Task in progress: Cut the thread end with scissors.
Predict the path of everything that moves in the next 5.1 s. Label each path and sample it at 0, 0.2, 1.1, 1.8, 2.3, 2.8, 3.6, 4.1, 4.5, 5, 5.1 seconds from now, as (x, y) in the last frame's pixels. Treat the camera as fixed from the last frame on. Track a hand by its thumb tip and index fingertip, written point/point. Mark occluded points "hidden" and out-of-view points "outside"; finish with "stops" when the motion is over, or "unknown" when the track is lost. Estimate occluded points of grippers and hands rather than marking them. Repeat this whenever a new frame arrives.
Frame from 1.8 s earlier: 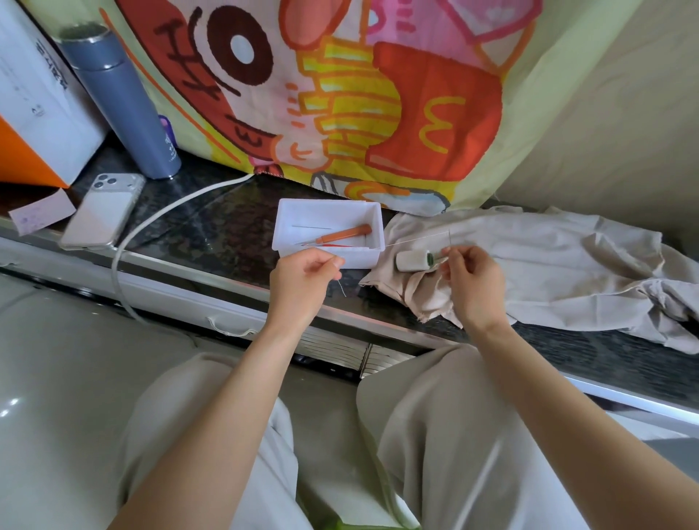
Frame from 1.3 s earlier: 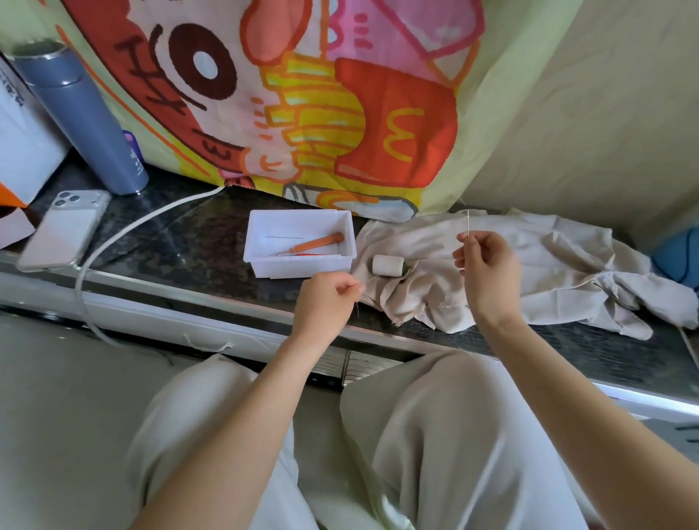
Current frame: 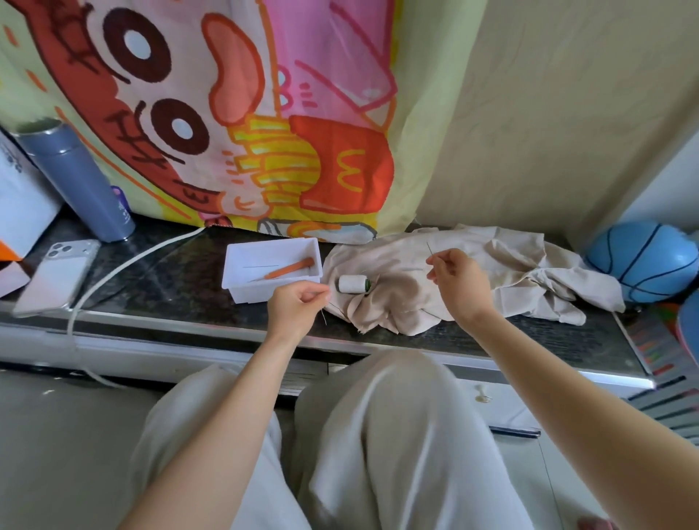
white thread spool: (353, 284) (356, 288) (354, 266) stops
length of white thread: (382, 275) (392, 273) (430, 270) (463, 273) (461, 275) (469, 272) (468, 288) (446, 281) (448, 289) (500, 308) (504, 311)
sewing needle: (430, 248) (436, 241) hidden hidden (520, 264) hidden hidden hidden hidden hidden hidden
left hand: (330, 292)/(331, 289) (343, 294)/(341, 290) (365, 272)/(367, 268) (424, 261)/(426, 263) (400, 278)/(405, 287) (404, 269)/(399, 279) (407, 277)/(409, 283) (407, 268)/(408, 274) (382, 273)/(379, 277) (488, 294)/(490, 288) (492, 300)/(493, 291)
right hand: (439, 258)/(427, 260) (449, 247)/(434, 251) (499, 269)/(487, 272) (503, 289)/(491, 293) (527, 273)/(515, 273) (551, 287)/(540, 289) (536, 314)/(546, 308) (485, 298)/(479, 288) (516, 302)/(534, 284) (521, 323)/(523, 323) (524, 323)/(523, 321)

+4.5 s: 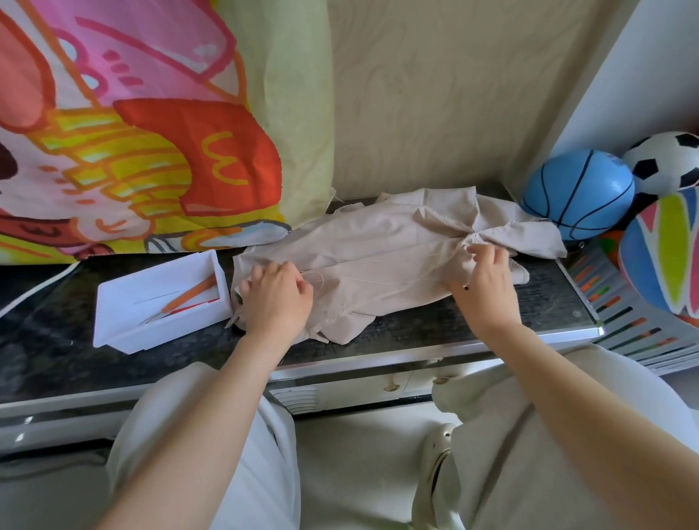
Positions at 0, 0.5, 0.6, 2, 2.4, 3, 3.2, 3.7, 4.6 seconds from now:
length of white thread: (377, 276) (436, 285) (441, 287) (427, 268) (432, 268) (433, 277) (431, 283) (415, 287) (378, 256)
left hand: (297, 276)/(296, 281) (419, 276)/(420, 267) (425, 280)/(426, 268) (336, 279)/(343, 290) (324, 289)/(340, 292) (319, 284)/(331, 285) (337, 273)/(339, 281) (387, 272)/(385, 281) (308, 249)/(310, 264)
right hand: (453, 274)/(469, 249) (462, 296)/(465, 293) (465, 295)/(464, 292) (510, 257)/(507, 256) (526, 268)/(520, 264) (540, 289)/(529, 294) (535, 291)/(528, 297) (419, 290)/(415, 248) (445, 257)/(440, 269)

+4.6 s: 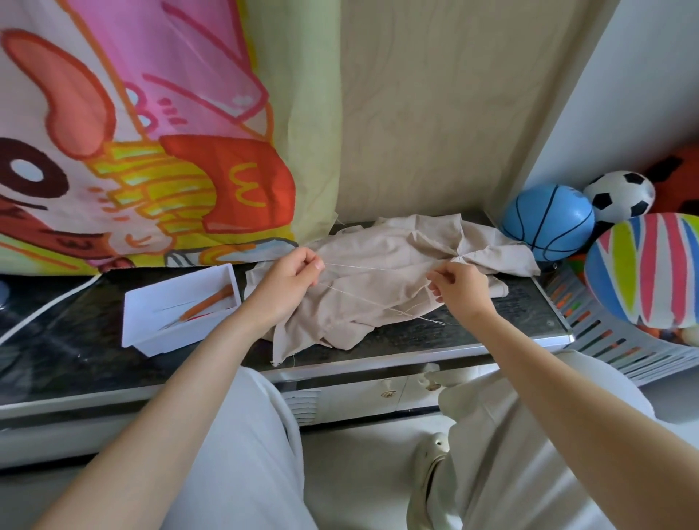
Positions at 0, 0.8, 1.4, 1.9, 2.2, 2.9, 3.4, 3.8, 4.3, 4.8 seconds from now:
length of white thread: (377, 269) (386, 320) (356, 314) (399, 326) (401, 325) (442, 283) (449, 287) (502, 295) (542, 283) (494, 289)
sewing needle: hidden hidden hidden hidden hidden (540, 274) (546, 288) (549, 283) (555, 278) (543, 284)
left hand: (318, 260)/(320, 273) (320, 277)/(319, 286) (326, 280)/(325, 291) (335, 285)/(334, 295) (333, 286)/(333, 297) (337, 267)/(343, 276) (325, 274)/(324, 284) (471, 277)/(474, 269) (531, 284)/(532, 290) (449, 277)/(452, 287)
right hand: (434, 271)/(430, 281) (449, 324)/(437, 317) (385, 323)/(382, 312) (453, 320)/(455, 319) (457, 313)/(457, 309) (545, 291)/(545, 285) (570, 305)/(568, 294) (557, 291)/(555, 288) (564, 298)/(562, 284) (543, 309)/(543, 300)

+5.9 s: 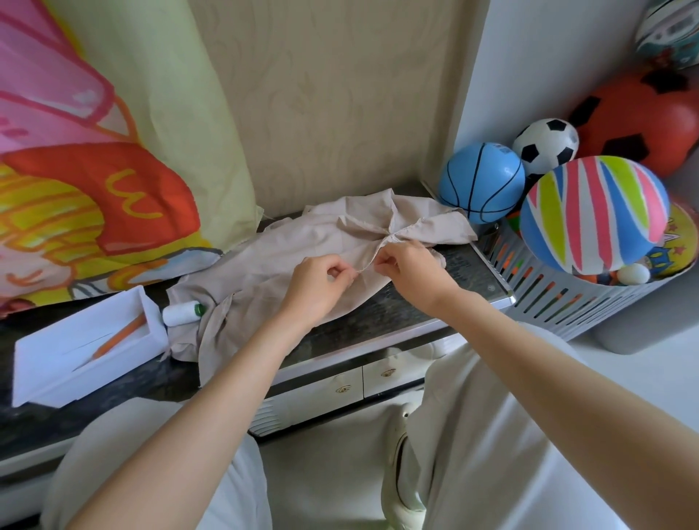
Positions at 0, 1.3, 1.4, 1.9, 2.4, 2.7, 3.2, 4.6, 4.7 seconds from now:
length of white thread: (366, 267) (300, 278) (298, 272) (298, 276) (269, 297) (276, 282) (288, 289) (252, 290) (246, 301)
left hand: (350, 270)/(352, 278) (281, 283)/(285, 293) (269, 281)/(272, 289) (243, 286)/(249, 293) (263, 292)/(266, 298) (252, 292)/(258, 298) (248, 290)/(256, 300) (218, 302)/(222, 294) (187, 306)/(191, 295)
right hand: (379, 261)/(375, 267) (320, 268)/(319, 274) (332, 259)/(332, 267) (354, 261)/(350, 263) (271, 297)/(275, 301) (300, 268)/(299, 275) (328, 264)/(325, 256) (278, 293)/(284, 295) (274, 293)/(280, 293)

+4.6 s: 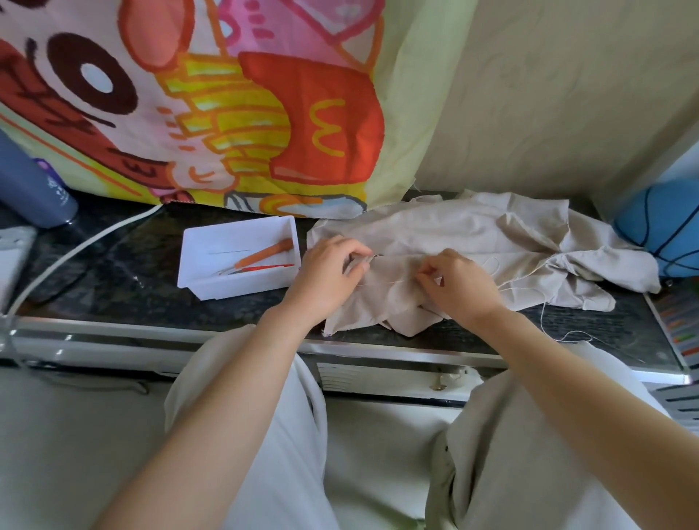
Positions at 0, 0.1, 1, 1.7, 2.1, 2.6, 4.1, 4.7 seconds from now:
red thread snips: (257, 268) (257, 268) (257, 268) (257, 251) (309, 198) (415, 227) (448, 259) (434, 278)
length of white thread: (395, 258) (386, 267) hidden hidden hidden (384, 282) (408, 280) (405, 279)
left hand: (366, 259)/(369, 252) (337, 252)/(340, 243) (217, 277)/(225, 272) (216, 272)/(224, 269) (235, 262)/(241, 250) (365, 283)/(366, 267) (359, 259)/(363, 254) (381, 274)/(379, 276)
right hand: (419, 271)/(421, 274) (415, 269)/(417, 270) (268, 251)/(258, 251) (259, 255)/(260, 240) (308, 207)/(309, 202) (420, 226)/(406, 242) (433, 256)/(429, 274) (432, 261)/(424, 284)

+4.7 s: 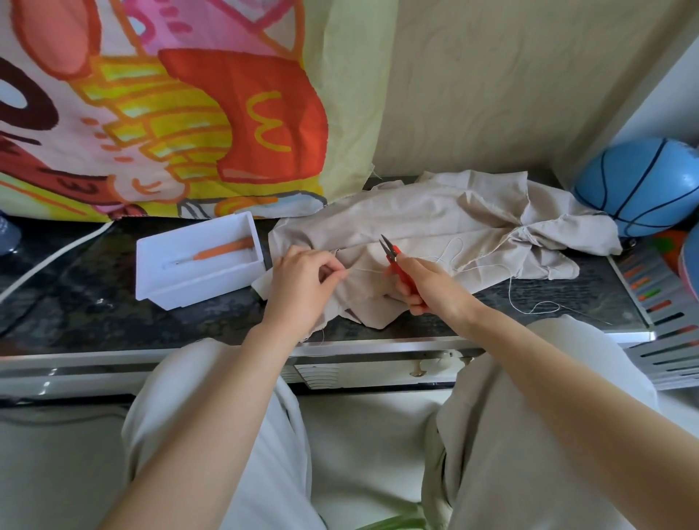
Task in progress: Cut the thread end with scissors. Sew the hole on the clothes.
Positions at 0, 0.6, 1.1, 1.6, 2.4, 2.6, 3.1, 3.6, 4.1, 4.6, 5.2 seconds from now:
red thread snips: (399, 267) (390, 295) (378, 299) (377, 301) (387, 281) (397, 274) (359, 246) (381, 240) (344, 251) (299, 269) (246, 317)
length of white thread: (369, 271) (392, 261) (397, 265) (395, 266) (353, 269) (361, 272) (337, 260) (344, 273) (328, 274) (431, 266) (431, 266)
left hand: (346, 269)/(345, 271) (341, 259)/(342, 263) (345, 266)/(346, 267) (346, 269)/(349, 269) (329, 270)/(333, 259) (327, 264)/(328, 253) (342, 278)/(331, 263) (319, 281)/(309, 274) (326, 286)/(327, 291) (244, 306)/(237, 319) (180, 336)/(208, 325)
right hand: (395, 250)/(389, 274) (377, 267)/(371, 298) (364, 273)/(355, 301) (362, 277)/(354, 305) (379, 256)/(362, 284) (394, 249)/(374, 272) (330, 265)/(333, 272) (352, 255)/(357, 264) (324, 265)/(329, 284) (297, 268)/(307, 276) (248, 314)/(246, 296)

